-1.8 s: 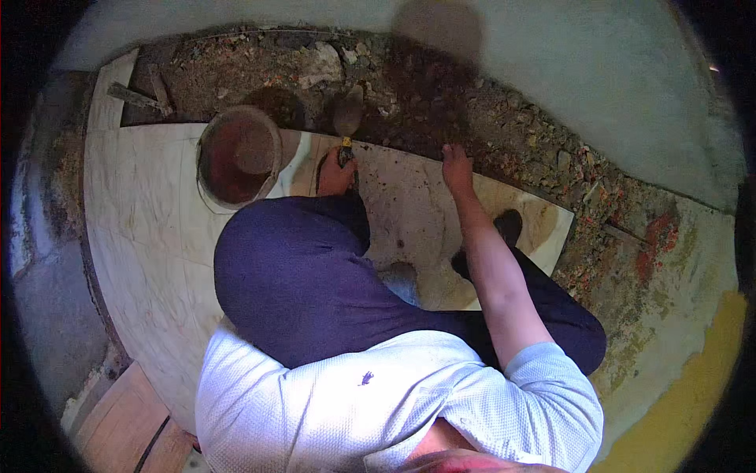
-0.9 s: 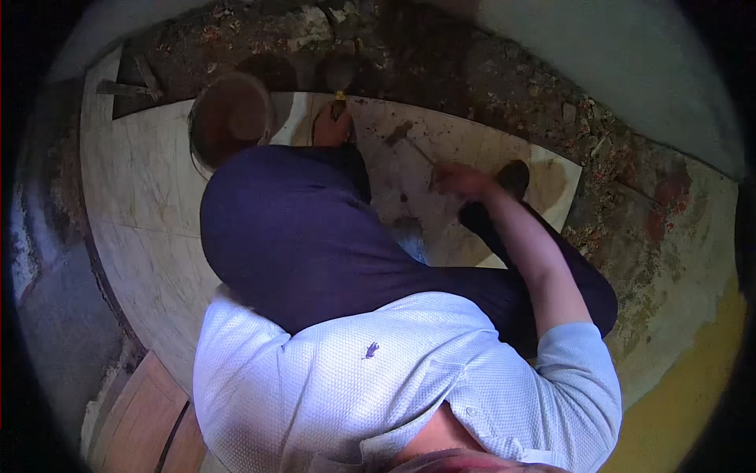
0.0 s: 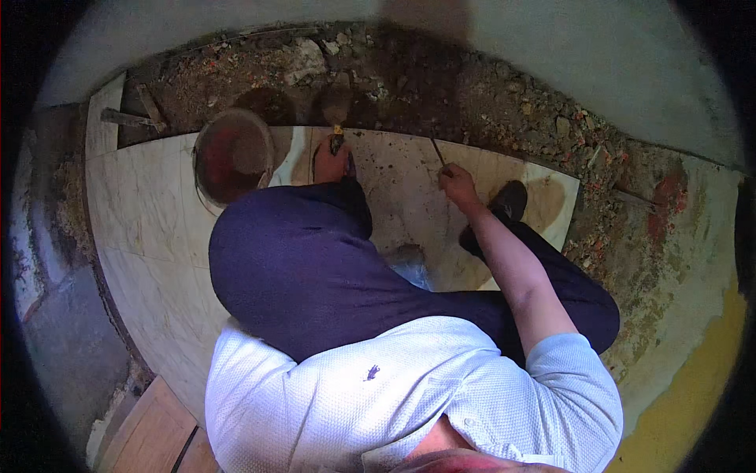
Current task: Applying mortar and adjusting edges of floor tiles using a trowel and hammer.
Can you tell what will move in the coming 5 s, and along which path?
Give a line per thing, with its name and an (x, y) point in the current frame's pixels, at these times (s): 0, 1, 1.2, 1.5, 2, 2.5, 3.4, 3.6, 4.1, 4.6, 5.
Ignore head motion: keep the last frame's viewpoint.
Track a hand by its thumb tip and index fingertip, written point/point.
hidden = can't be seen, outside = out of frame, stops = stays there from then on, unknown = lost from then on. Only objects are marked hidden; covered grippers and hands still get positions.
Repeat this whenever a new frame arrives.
trowel with yellow and black handle: (337, 115) (334, 116) (336, 116) (334, 117) (336, 116) (336, 116) (337, 116) (332, 116) (337, 115) (335, 116) (348, 127)
metal hammer: (436, 148) (457, 148) (453, 151) (451, 149) (454, 150) (467, 148) (458, 151) (486, 134) (464, 149) (453, 150) (445, 141)
right hand: (442, 176)/(442, 178) (454, 166)/(460, 169) (452, 169)/(458, 171) (450, 168)/(457, 171) (455, 167)/(460, 171) (459, 159)/(465, 163) (460, 159)/(469, 157) (470, 147)/(475, 149) (461, 162)/(470, 164) (449, 169)/(455, 170) (441, 156)/(446, 158)

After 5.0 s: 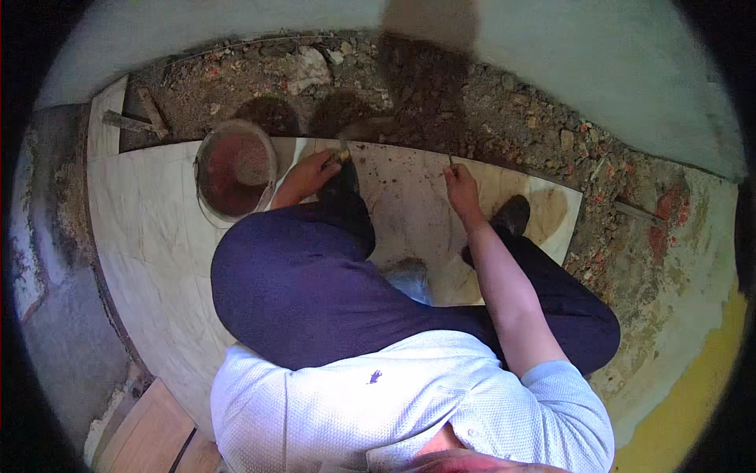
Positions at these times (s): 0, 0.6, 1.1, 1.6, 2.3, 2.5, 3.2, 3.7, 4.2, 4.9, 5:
trowel with yellow and black handle: (352, 140) (359, 123) (356, 121) (355, 121) stops
metal hammer: (450, 155) (455, 57) (464, 72) (475, 70) (440, 104) (456, 88) (481, 39) (467, 65) (452, 105) (433, 132) (453, 108)
left hand: (335, 161)/(332, 151) (360, 159)/(348, 145) (355, 159)/(343, 150) (353, 160)/(343, 151) stops
right hand: (446, 170)/(451, 171) (447, 89)/(451, 94) (452, 104)/(458, 103) (455, 101)/(457, 105) (436, 120)/(448, 118) (451, 111)/(458, 115) (469, 75)/(476, 74) (462, 99)/(467, 99) (447, 134)/(452, 133) (438, 155)/(444, 147) (453, 135)/(460, 128)

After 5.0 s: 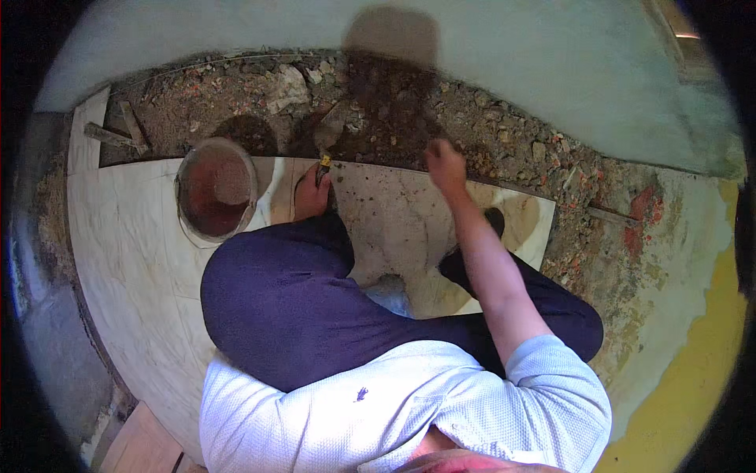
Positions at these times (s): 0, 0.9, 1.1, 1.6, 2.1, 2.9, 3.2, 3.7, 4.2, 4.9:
metal hammer: (428, 127) (490, 98) (434, 150) (438, 124) (419, 65) (406, 138) (439, 56) (407, 91) (406, 145) (401, 143)
right hand: (428, 152)/(434, 145) (461, 123)/(467, 126) (432, 166)/(439, 167) (434, 145)/(438, 146) (413, 107)/(420, 99) (410, 152)/(417, 151) (432, 92)/(440, 92) (409, 114)/(418, 114) (410, 159)/(418, 157) (404, 162)/(414, 154)

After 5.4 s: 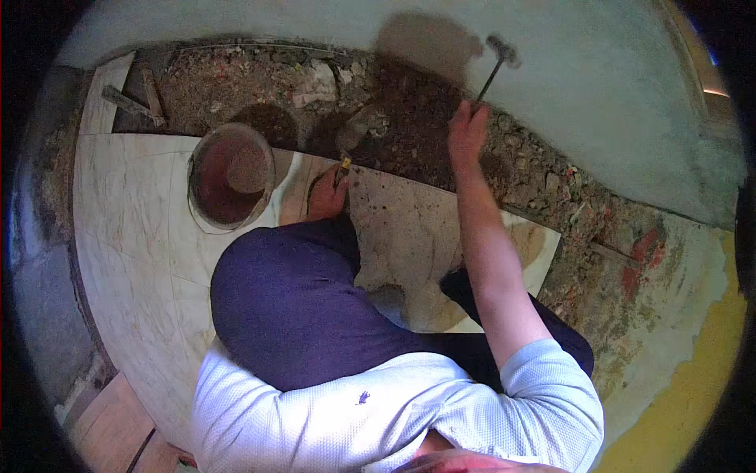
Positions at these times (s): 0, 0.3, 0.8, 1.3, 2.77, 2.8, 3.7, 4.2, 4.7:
metal hammer: (490, 78) (450, 98) (430, 129) (477, 89) (431, 174) (427, 172) (427, 190) (438, 175) (462, 104)
right hand: (460, 102)/(465, 105) (444, 121)/(451, 124) (428, 141)/(436, 143) (469, 126)/(472, 127) (431, 199)/(439, 196) (431, 197)/(440, 193) (433, 212)/(440, 209) (432, 194)/(440, 191) (439, 151)/(446, 147)

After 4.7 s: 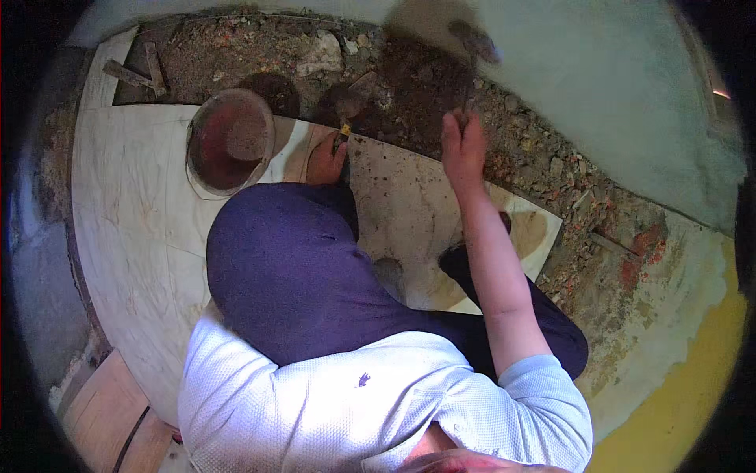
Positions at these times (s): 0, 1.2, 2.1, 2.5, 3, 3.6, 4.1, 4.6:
metal hammer: (470, 77) (574, 64) (443, 169) (624, 92) (495, 117) (442, 166) (519, 108) (584, 50)
left hand: (345, 144)/(335, 131) (347, 143)/(337, 131) (367, 138)/(360, 124) (348, 145)/(338, 133) (348, 145)/(339, 134) (356, 139)/(347, 128) (347, 144)/(338, 132) (344, 143)/(335, 131)
right hand: (445, 121)/(452, 118) (533, 95)/(529, 98) (455, 175)/(464, 169) (559, 108)/(557, 113) (486, 148)/(491, 148) (455, 168)/(462, 164) (476, 133)/(479, 132) (515, 92)/(513, 89)

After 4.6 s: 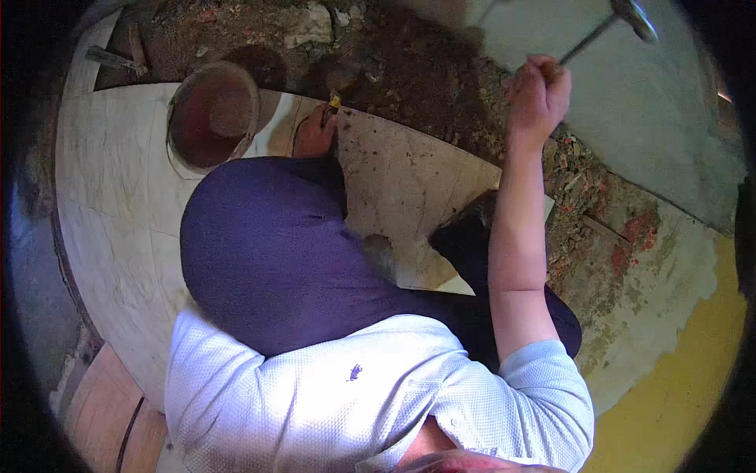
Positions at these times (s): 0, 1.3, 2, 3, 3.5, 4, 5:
metal hammer: (594, 35) (622, 68) (559, 102) (441, 121) (457, 115) (434, 135) (551, 199)
right hand: (519, 70)/(517, 66) (535, 69)/(536, 68) (494, 104)/(498, 102) (433, 148)/(439, 142) (440, 144)/(448, 138) (436, 154)/(442, 145) (563, 226)/(565, 214)

